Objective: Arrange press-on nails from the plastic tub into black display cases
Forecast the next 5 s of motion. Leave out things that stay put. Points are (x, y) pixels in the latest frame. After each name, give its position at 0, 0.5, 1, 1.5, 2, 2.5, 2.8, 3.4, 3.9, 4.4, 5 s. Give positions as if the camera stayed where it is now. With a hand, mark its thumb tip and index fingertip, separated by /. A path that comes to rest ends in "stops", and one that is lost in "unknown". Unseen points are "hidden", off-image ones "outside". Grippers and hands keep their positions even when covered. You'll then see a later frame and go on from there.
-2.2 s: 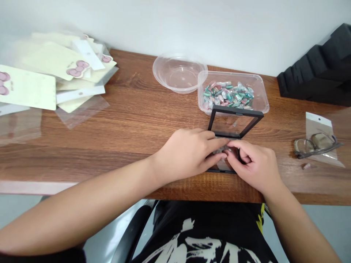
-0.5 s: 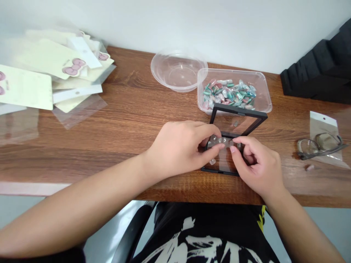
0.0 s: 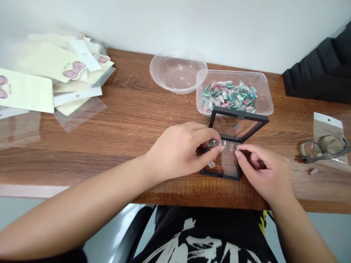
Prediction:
large jeweled press-on nail: (212, 164) (212, 164) (212, 164) (212, 164) hidden hidden hidden (213, 153) (215, 152) (216, 152) hidden
small pale pink press-on nail: hidden hidden hidden (211, 156) hidden hidden hidden (218, 151) hidden hidden hidden
left hand: (221, 148)/(218, 142) (213, 142)/(212, 154) (223, 149)/(213, 153) (205, 136)/(188, 157) (217, 148)/(205, 158) (214, 169)/(210, 164) (209, 159)/(206, 160) (209, 155)/(203, 145) (215, 157)/(216, 151) (217, 156)/(218, 146) (217, 153)/(210, 151)
right hand: (240, 153)/(238, 150) (240, 154)/(238, 151) (237, 153)/(237, 152) (233, 158)/(231, 156) (219, 160)/(216, 156) (222, 159)/(218, 157) (221, 160)/(217, 157) (222, 155)/(221, 152) (225, 153)/(221, 150) stops

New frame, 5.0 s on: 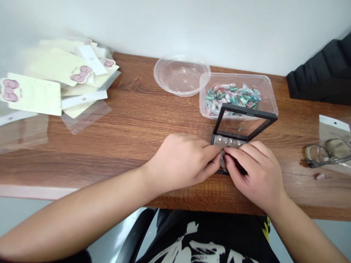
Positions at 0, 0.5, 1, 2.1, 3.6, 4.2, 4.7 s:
left hand: (220, 157)/(213, 154) (217, 156)/(208, 158) (220, 153)/(206, 158) (215, 146)/(212, 149) (212, 150)/(212, 148) (217, 160)/(209, 161) (215, 160)/(217, 154)

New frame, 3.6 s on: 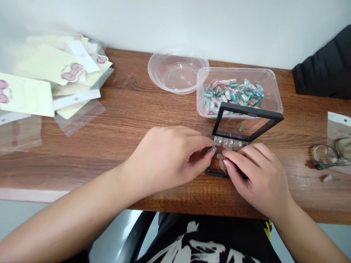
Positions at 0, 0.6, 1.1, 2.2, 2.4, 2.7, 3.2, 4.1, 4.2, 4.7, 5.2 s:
large jeweled press-on nail: (212, 149) (216, 154) (216, 156) hidden hidden hidden hidden hidden hidden hidden hidden
left hand: (211, 152)/(211, 149) (217, 162)/(209, 163) (214, 162)/(217, 155) (222, 157)/(219, 139) (222, 157)/(218, 141) (223, 157)/(219, 141) (221, 155)/(217, 141) (226, 160)/(227, 139) (226, 160)/(226, 139) (224, 158)/(224, 136) (224, 157)/(222, 138)
right hand: (229, 161)/(225, 155) (229, 161)/(226, 157) (230, 159)/(225, 156) (233, 158)/(225, 156) (235, 158)/(227, 156) (232, 160)/(228, 160) (232, 160)/(227, 159) (236, 154)/(233, 139) (236, 154)/(232, 140) (242, 152)/(241, 138) (246, 152)/(242, 140)

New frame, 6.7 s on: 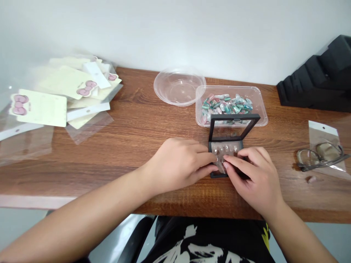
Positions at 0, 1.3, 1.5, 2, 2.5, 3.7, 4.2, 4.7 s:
black hinged display case: (227, 143) (230, 145) (231, 146) (233, 145) (235, 146) stops
glossy pink press-on nail: hidden hidden hidden hidden (238, 96) (291, 18) (243, 69) hidden
left hand: (217, 168)/(213, 162) (226, 170)/(221, 168) (226, 174)/(221, 172) (230, 180)/(228, 180) (230, 170)/(230, 171) (296, 41)/outside (245, 73)/(246, 75) (226, 96)/(225, 103)
right hand: (229, 162)/(224, 158) (246, 164)/(238, 160) (272, 142)/(265, 135) (234, 105)/(233, 106) (240, 95)/(238, 101) unknown

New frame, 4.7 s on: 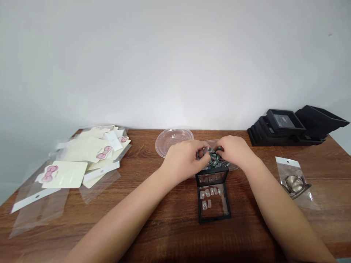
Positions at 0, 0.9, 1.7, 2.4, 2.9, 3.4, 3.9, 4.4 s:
glittery nude press-on nail: hidden (213, 140) (241, 125) (212, 151) (235, 197) outside (229, 262) (225, 211)
left hand: (204, 154)/(205, 156) (204, 158)/(201, 163) (206, 159)/(202, 163) (208, 158)/(211, 144) (231, 199)/(238, 195) outside outside (218, 238)/(221, 228)
right hand: (219, 151)/(216, 151) (215, 141)/(214, 144) (249, 127)/(241, 129) (218, 151)/(210, 155) (242, 193)/(234, 199) outside outside (225, 215)/(223, 219)

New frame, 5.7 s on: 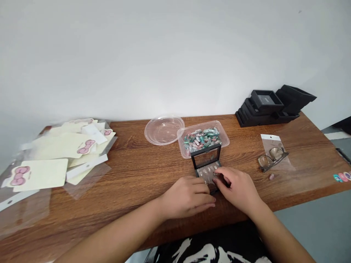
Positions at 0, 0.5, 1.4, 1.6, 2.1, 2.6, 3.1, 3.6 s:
left hand: (215, 205)/(215, 202) (214, 204)/(214, 202) (213, 205)/(213, 203) (214, 206)/(213, 203) (213, 205)/(213, 204) (212, 204)/(213, 204) (211, 200)/(213, 202) (211, 191)/(207, 191)

